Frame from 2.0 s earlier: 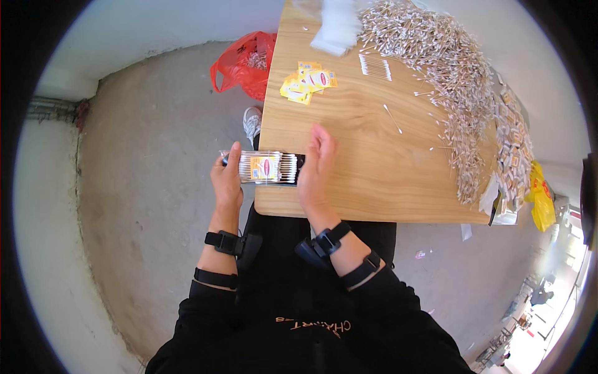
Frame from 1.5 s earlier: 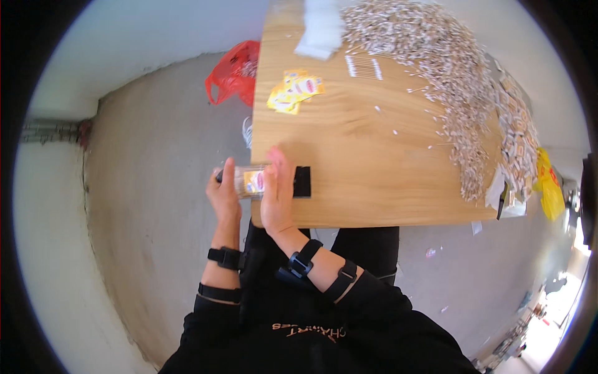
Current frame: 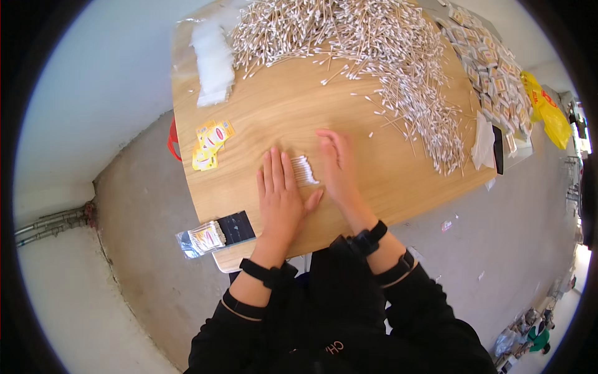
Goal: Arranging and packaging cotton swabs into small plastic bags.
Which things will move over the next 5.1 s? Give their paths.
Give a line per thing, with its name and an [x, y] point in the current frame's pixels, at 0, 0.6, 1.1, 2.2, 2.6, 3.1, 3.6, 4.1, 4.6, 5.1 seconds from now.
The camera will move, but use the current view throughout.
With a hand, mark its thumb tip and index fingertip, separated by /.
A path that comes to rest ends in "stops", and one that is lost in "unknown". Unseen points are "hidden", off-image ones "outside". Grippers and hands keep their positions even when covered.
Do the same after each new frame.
clear bag of cotton swabs with yellow label: [201, 239] [201, 239] [201, 239] [201, 239] [201, 239] [201, 239] [220, 228] [219, 228] [220, 228] [213, 235]
row of cotton swabs: [300, 171] [302, 185] [297, 189] [233, 232] [236, 232] [228, 236] [231, 231] [221, 232] [217, 238] [206, 242]
left hand: [317, 191]/[283, 152] [319, 221]/[286, 167] [323, 221]/[285, 175] [263, 235]/[238, 210] [286, 247]/[237, 211] [275, 247]/[228, 213] [196, 220]/[206, 220] [196, 220]/[204, 221] stops
right hand: [323, 142]/[318, 135] [327, 168]/[311, 148] [310, 163]/[312, 147] [245, 212]/[241, 194] [258, 195]/[250, 173] [247, 195]/[239, 178] [245, 195]/[235, 179] [230, 201]/[218, 184] [238, 214]/[237, 194] [232, 216]/[231, 194]

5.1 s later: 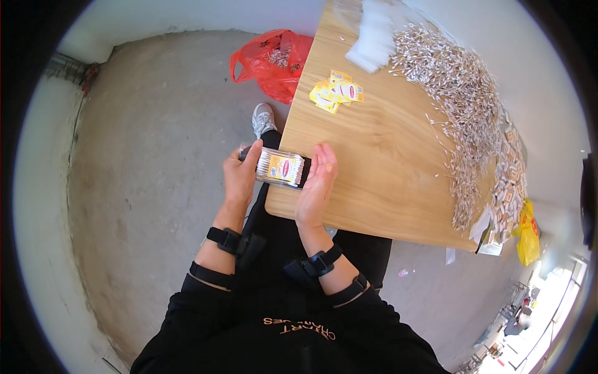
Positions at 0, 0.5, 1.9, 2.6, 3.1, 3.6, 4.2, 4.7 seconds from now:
clear bag of cotton swabs with yellow label: [279, 167] [278, 167] [242, 155] [288, 193] [360, 234] [357, 231] [380, 247] [376, 264]
left hand: [259, 142]/[261, 152] [256, 140]/[262, 149] [256, 153]/[253, 147] [298, 189]/[303, 176] [367, 226]/[369, 215] [363, 213]/[363, 191] [365, 239]/[365, 208] [378, 255]/[379, 244]
right hand: [329, 163]/[324, 143] [314, 159]/[309, 140] [277, 144]/[279, 121] [326, 205]/[324, 186] [385, 244]/[397, 235] [376, 259]/[382, 243] [400, 253]/[407, 248] [396, 252]/[401, 244]

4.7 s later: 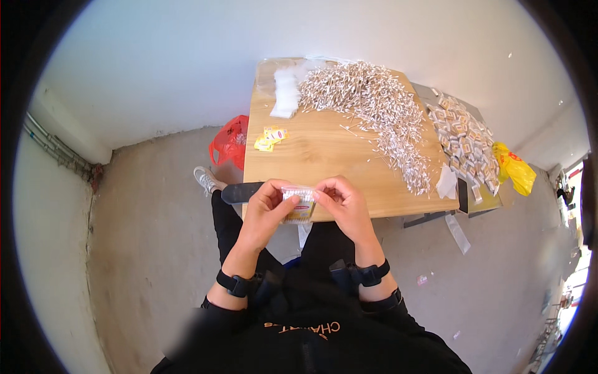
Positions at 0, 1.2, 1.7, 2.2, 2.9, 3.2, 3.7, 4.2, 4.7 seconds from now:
clear bag of cotton swabs with yellow label: [298, 203] [302, 209] [302, 214] [284, 211] [295, 212] [309, 201] [310, 188] [307, 195] [312, 190]
left hand: [295, 196]/[294, 190] [294, 199]/[293, 196] [296, 204]/[294, 202] [294, 211]/[291, 208] [288, 211]/[283, 207] [295, 199]/[292, 195] [311, 190]/[313, 187] [309, 188]/[309, 192] [305, 182]/[310, 189]
right hand: [315, 196]/[316, 190] [320, 199]/[321, 196] [312, 203]/[314, 200] [305, 210]/[307, 208] [314, 207]/[319, 205] [323, 201]/[326, 199] [320, 187]/[321, 185] [315, 189]/[313, 193] [323, 181]/[314, 190]

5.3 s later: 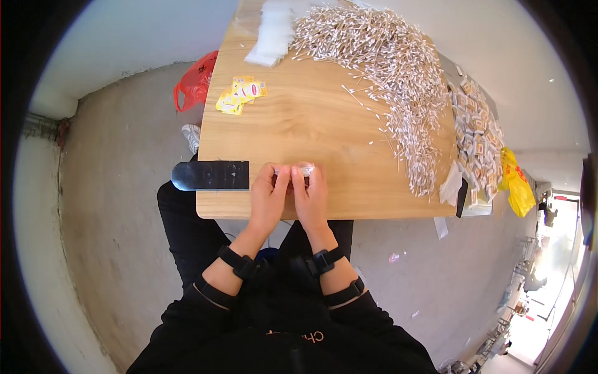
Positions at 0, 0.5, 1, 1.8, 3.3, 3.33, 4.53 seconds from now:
clear bag of cotton swabs with yellow label: [293, 172] [290, 177] [293, 174] [284, 160] hidden hidden hidden
left hand: [287, 168]/[288, 174] [281, 166]/[285, 170] [288, 183]/[286, 170] [274, 177]/[258, 155] [266, 188]/[263, 179] [266, 188]/[264, 179] [278, 203]/[277, 193]
right hand: [296, 169]/[296, 169] [306, 163]/[290, 169] [307, 172]/[305, 165] [300, 165]/[300, 159] [361, 196]/[359, 191] [352, 196]/[349, 191] [294, 62]/[294, 54]

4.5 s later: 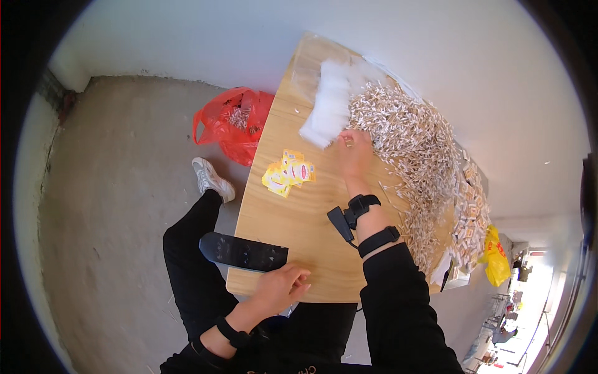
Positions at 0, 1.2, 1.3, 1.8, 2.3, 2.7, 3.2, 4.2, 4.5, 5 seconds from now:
empty clear zip bag: hidden [327, 145] [334, 147] [303, 275] [304, 296] [306, 295] [302, 306] [306, 311] [302, 308] [300, 307]
spare clear zip bag: hidden [310, 141] [302, 155] [295, 156] stops
left hand: [306, 286]/[304, 276] [304, 282]/[303, 273] [305, 282]/[304, 275] [292, 256]/[296, 254] [290, 274]/[287, 278] [276, 274]/[280, 278] [278, 288]/[275, 290] [278, 294]/[274, 297] [274, 301]/[267, 303] [286, 311]/[282, 294]
right hand: [339, 141]/[341, 132] [338, 144]/[338, 144] [345, 153]/[343, 152] [316, 279]/[313, 270] [301, 278]/[302, 274] [295, 287]/[296, 282] [285, 301]/[289, 293] [286, 303]/[287, 295] [291, 299]/[291, 293] [291, 288]/[288, 288]

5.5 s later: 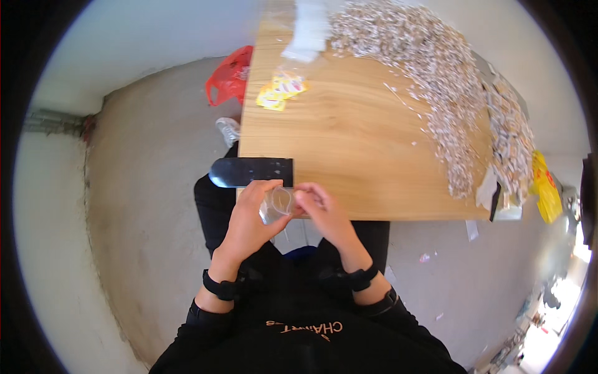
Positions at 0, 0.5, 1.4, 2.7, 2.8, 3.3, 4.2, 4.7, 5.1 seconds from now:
empty clear zip bag: [278, 204] [210, 180] [229, 172] [241, 165] stops
small bunch of cotton swabs: hidden hidden hidden [455, 144] [455, 144] [437, 124] [374, 130] [370, 136] [362, 157]
left hand: [284, 217]/[279, 182] [218, 191]/[210, 166] [228, 188]/[233, 154] [386, 122]/[392, 94] [386, 123]/[392, 94] [398, 125]/[401, 89] [372, 157]/[368, 117] [342, 186]/[336, 148] [360, 161]/[361, 130]
right hand: [301, 193]/[298, 191] [328, 183]/[322, 180] [323, 183]/[316, 181] [453, 142]/[456, 141] [454, 144]/[458, 143] [441, 132]/[440, 127] [377, 136]/[380, 127] [380, 150]/[381, 146] [383, 143]/[384, 134]

